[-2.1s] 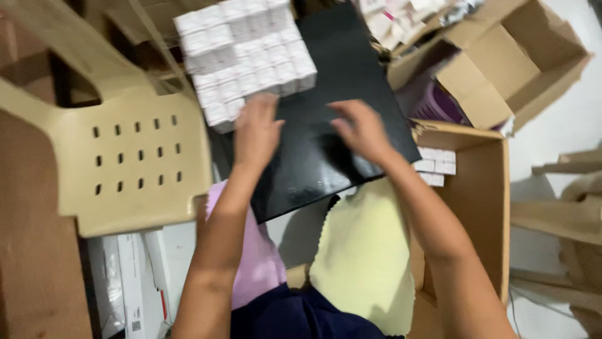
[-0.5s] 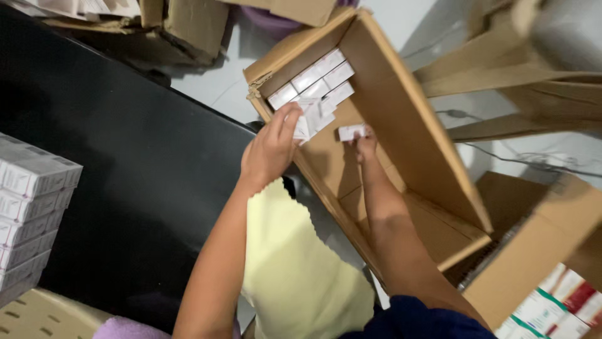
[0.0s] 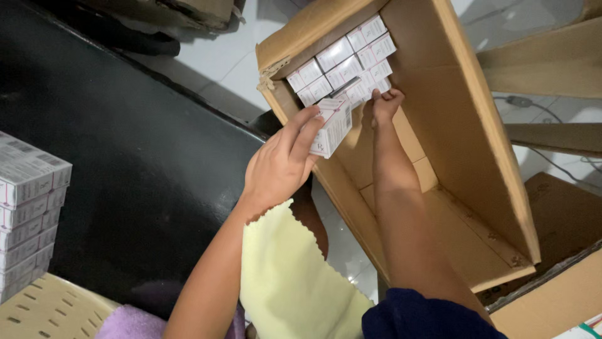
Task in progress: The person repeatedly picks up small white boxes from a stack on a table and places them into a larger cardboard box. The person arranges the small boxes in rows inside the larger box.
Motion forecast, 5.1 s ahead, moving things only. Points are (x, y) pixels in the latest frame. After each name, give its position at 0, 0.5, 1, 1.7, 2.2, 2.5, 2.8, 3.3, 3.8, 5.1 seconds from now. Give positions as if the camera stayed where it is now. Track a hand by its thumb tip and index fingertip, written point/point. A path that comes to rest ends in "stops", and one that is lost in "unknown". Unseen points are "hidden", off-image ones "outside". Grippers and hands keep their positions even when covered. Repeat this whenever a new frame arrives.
small white box: (331, 127) (332, 138) (344, 128) hidden hidden hidden hidden hidden (313, 201) hidden
small white box: outside outside outside outside outside outside outside outside (301, 168) (382, 112)
small white box: outside outside outside outside outside outside outside outside (373, 144) (368, 103)
left hand: (318, 152)/(318, 117) (321, 164)/(328, 124) (328, 165)/(323, 117) (324, 169)/(323, 130) (13, 336)/outside outside outside outside (297, 186)/(288, 156) (318, 208)/(308, 157)
right hand: (377, 86)/(392, 84) (342, 152)/(353, 122) (344, 123)/(344, 126) (354, 133)/(362, 121) (126, 258)/(92, 240) outside outside outside (377, 138)/(391, 136) (374, 115)/(386, 114)

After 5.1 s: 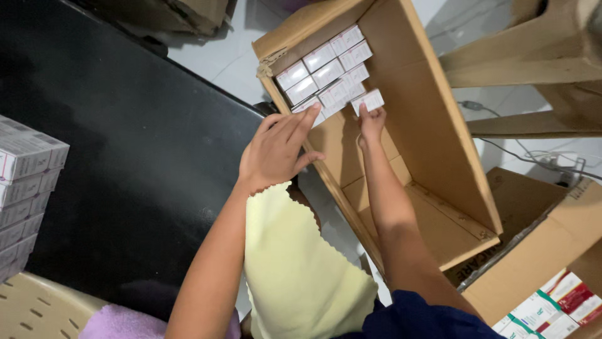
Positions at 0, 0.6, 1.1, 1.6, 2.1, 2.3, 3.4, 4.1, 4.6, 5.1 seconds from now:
small white box: (368, 102) (353, 77) (353, 77) (353, 77) (353, 77) (353, 77) (353, 77) (353, 77) hidden hidden
small white box: outside outside outside outside outside outside (334, 121) (327, 127) (372, 84) (363, 76)
small white box: outside outside outside outside outside outside (366, 102) (388, 98) hidden hidden
left hand: (323, 157)/(316, 104) (313, 149)/(303, 103) (143, 201)/(85, 177) (6, 271)/outside outside outside (328, 142)/(333, 107) (330, 145)/(334, 110) (339, 153)/(338, 95) (337, 152)/(334, 101)
right hand: (362, 102)/(372, 102) (360, 97)/(373, 89) (154, 171)/(120, 152) (1, 240)/outside outside outside (372, 102)/(370, 107) (330, 153)/(347, 121) (372, 85)/(381, 86) (366, 85)/(379, 78)

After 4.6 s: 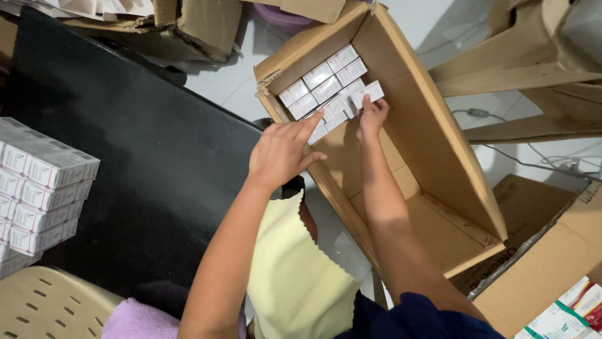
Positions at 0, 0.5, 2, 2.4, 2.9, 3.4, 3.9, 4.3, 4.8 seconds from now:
small white box: (368, 95) (357, 88) hidden hidden (359, 97) stops
small white box: hidden hidden (4, 270) (193, 223) (313, 149) (317, 148) (339, 143) (338, 127) (337, 121)
small white box: hidden hidden (50, 252) (348, 135) (362, 117) (356, 121) stops
left hand: (324, 158)/(319, 109) (322, 158)/(315, 114) (34, 267)/outside (209, 230)/(176, 210) (305, 161)/(299, 130) (308, 169)/(303, 137) (317, 173)/(301, 125) stops
right hand: (366, 95)/(376, 96) (359, 97)/(371, 89) (74, 255)/(22, 248) (353, 140)/(361, 121) (371, 117)/(375, 116) (336, 148)/(342, 119) (340, 141)/(340, 139) (337, 125)/(338, 131) (334, 119)/(335, 114)

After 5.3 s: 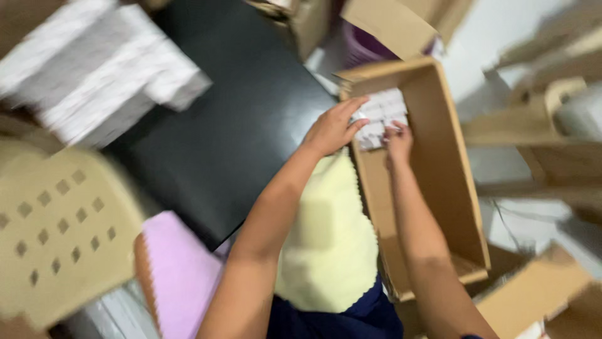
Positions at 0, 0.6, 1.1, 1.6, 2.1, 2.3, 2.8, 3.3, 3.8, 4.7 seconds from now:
small white box: (165, 89) (157, 78) (185, 116) (177, 110) (204, 138) (285, 141) (335, 141) (340, 141) (330, 140) (349, 173)
small white box: (189, 80) (189, 80) (189, 80) (194, 65) (397, 103) (403, 161) (365, 163) (368, 157) (372, 151) (372, 151)
left hand: (367, 120)/(366, 97) (157, 141)/(135, 127) (188, 132)/(156, 109) (183, 122)/(151, 109) (224, 150)/(195, 131) (302, 157)/(283, 134) (346, 154)/(337, 125) (351, 152)/(342, 123) (346, 150)/(332, 124) (346, 155)/(336, 118)
right hand: (387, 127)/(392, 121) (185, 111)/(155, 85) (173, 130)/(159, 108) (193, 78)/(197, 60) (402, 112)/(420, 103) (407, 159)/(407, 166) (371, 159)/(373, 167) (367, 154)/(369, 161) (336, 157)/(344, 134) (346, 172)/(348, 174)

